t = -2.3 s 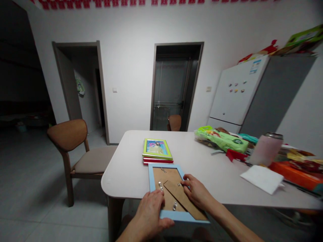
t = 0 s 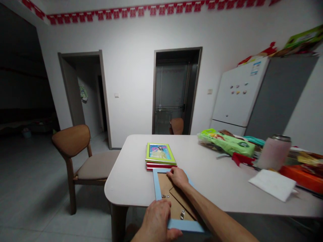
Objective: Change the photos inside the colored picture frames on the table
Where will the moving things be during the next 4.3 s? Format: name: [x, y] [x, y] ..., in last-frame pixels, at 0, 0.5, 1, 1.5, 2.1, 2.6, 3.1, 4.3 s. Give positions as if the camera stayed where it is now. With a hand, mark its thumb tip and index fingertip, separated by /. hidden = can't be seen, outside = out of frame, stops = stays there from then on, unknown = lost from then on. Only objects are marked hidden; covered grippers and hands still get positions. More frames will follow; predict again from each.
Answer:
light blue picture frame: [174, 198] [175, 195] [178, 197] [195, 185] [218, 180] [216, 182] stops
lime green picture frame: [160, 153] [160, 153] [160, 153] [160, 153] [160, 153] [160, 153] [159, 153] [172, 200]
left hand: [180, 237]/[173, 208] [179, 237]/[172, 218] outside/[180, 216] [198, 216]/[193, 202] [213, 201]/[205, 180] [206, 198]/[199, 182] [158, 166]/[159, 167] [193, 233]/[194, 215]
right hand: [169, 171]/[170, 174] [188, 220]/[179, 223] [196, 204]/[189, 196] [193, 197]/[184, 195] [237, 181]/[233, 177] [228, 177]/[224, 174] [164, 166]/[162, 161] [187, 195]/[180, 188]

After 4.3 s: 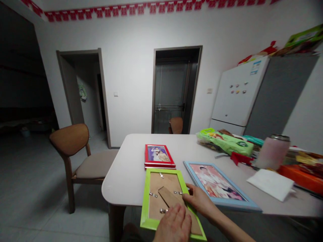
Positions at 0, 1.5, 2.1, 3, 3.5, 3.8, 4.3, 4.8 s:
lime green picture frame: [169, 200] [163, 196] [164, 197] [163, 195] [167, 200] [167, 200] [168, 196] [171, 195]
brown backing board of the green frame: [168, 197] [159, 194] [160, 196] [159, 193] [158, 187] [133, 186] [125, 191] [119, 191]
left hand: [190, 234]/[191, 216] outside/[165, 210] [167, 241]/[161, 213] [166, 241]/[160, 212] [153, 198]/[149, 184] [126, 187]/[123, 179] [115, 195]/[113, 181] [156, 206]/[155, 186]
right hand: [185, 195]/[178, 187] [158, 175]/[157, 177] [152, 191]/[152, 191] [168, 207]/[164, 196] [168, 191]/[162, 181] [161, 185]/[158, 178] [180, 191]/[180, 181] [186, 187]/[185, 174]

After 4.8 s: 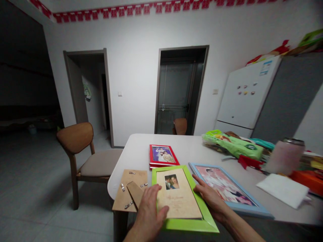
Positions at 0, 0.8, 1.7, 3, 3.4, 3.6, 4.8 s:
brown backing board of the green frame: [133, 190] [133, 190] [133, 190] [133, 190] [133, 190] [133, 190] [172, 195]
photo of a woman in a yellow dress with cream backing card: [177, 193] [150, 192] [154, 194] [184, 196] [180, 194] [179, 195] [185, 184]
left hand: [164, 207]/[162, 187] [135, 199]/[135, 184] [147, 223]/[151, 200] [171, 219]/[167, 196] [178, 238]/[171, 202] [178, 241]/[171, 204] [171, 222]/[167, 197]
right hand: [194, 189]/[191, 176] [195, 189]/[192, 179] [171, 188]/[170, 181] [190, 187]/[180, 179] [186, 182]/[184, 183] [185, 184]/[188, 186] [191, 214]/[179, 199]

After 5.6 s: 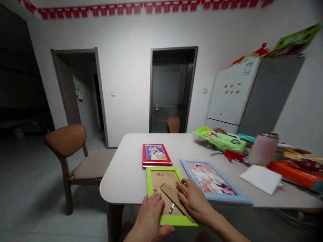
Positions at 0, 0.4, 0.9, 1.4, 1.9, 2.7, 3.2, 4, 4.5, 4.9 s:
lime green picture frame: [169, 193] [170, 194] [170, 193] [169, 194] [168, 195] [167, 195] [167, 192] [204, 168] [209, 176] [210, 177]
photo of a woman in a yellow dress with cream backing card: hidden hidden hidden hidden hidden hidden hidden [204, 166] [209, 175] [209, 175]
left hand: [173, 233]/[165, 203] [174, 232]/[165, 201] [172, 234]/[166, 203] [173, 234]/[166, 208] [172, 237]/[164, 210] [169, 238]/[162, 206] [166, 212]/[170, 208] [198, 176]/[183, 162] [201, 192]/[195, 178] [161, 174]/[157, 170]
right hand: [180, 192]/[175, 184] [182, 190]/[180, 194] [178, 217]/[170, 218] [165, 196]/[157, 193] [163, 183]/[158, 181] [159, 172]/[160, 174] [165, 164]/[165, 170] [216, 169]/[212, 162] [223, 171]/[220, 167] [160, 167]/[157, 159]

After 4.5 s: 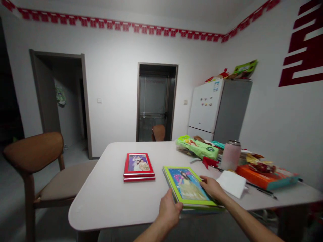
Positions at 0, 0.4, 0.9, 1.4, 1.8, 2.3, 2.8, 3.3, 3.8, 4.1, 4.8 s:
red picture frame: [139, 163] [138, 163] [135, 180] [141, 209] [142, 213] [143, 213] [141, 213] [139, 211] [140, 212] [140, 213] [141, 209]
purple couple photo with cream backing card: [139, 163] [139, 162] [136, 178] hidden hidden hidden hidden hidden hidden hidden hidden
left hand: [180, 205]/[175, 190] [142, 188]/[138, 183] [127, 187]/[128, 182] [154, 237]/[158, 209] outside/[168, 225] outside/[144, 223] outside/[140, 227] outside/[137, 235] outside/[136, 234] outside/[134, 239] outside/[137, 224]
right hand: [201, 180]/[198, 175] [142, 179]/[139, 171] [132, 199]/[130, 190] [156, 188]/[150, 183] [159, 207]/[153, 198] [159, 205]/[154, 199] [152, 200]/[150, 198] [141, 229]/[138, 233] [129, 201]/[127, 204] [138, 193]/[135, 189] [147, 211]/[144, 200]

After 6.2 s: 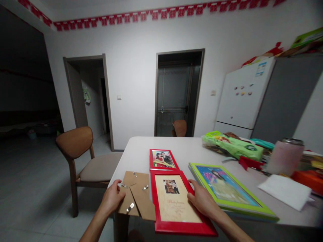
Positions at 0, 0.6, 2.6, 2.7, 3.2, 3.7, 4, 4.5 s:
red picture frame: [178, 200] [178, 193] [177, 203] [177, 203] [177, 202] [176, 201] stops
purple couple photo with cream backing card: [176, 198] [171, 184] hidden [184, 200] [180, 197] [176, 197] [173, 198] [171, 195]
left hand: [122, 192]/[122, 182] [190, 212]/[188, 185] [161, 198]/[156, 183] [162, 207]/[159, 189] [172, 230]/[165, 199] [175, 238]/[168, 204] [177, 240]/[175, 212] [148, 230]/[149, 197]
right hand: [192, 192]/[188, 180] [184, 178]/[187, 167] unknown

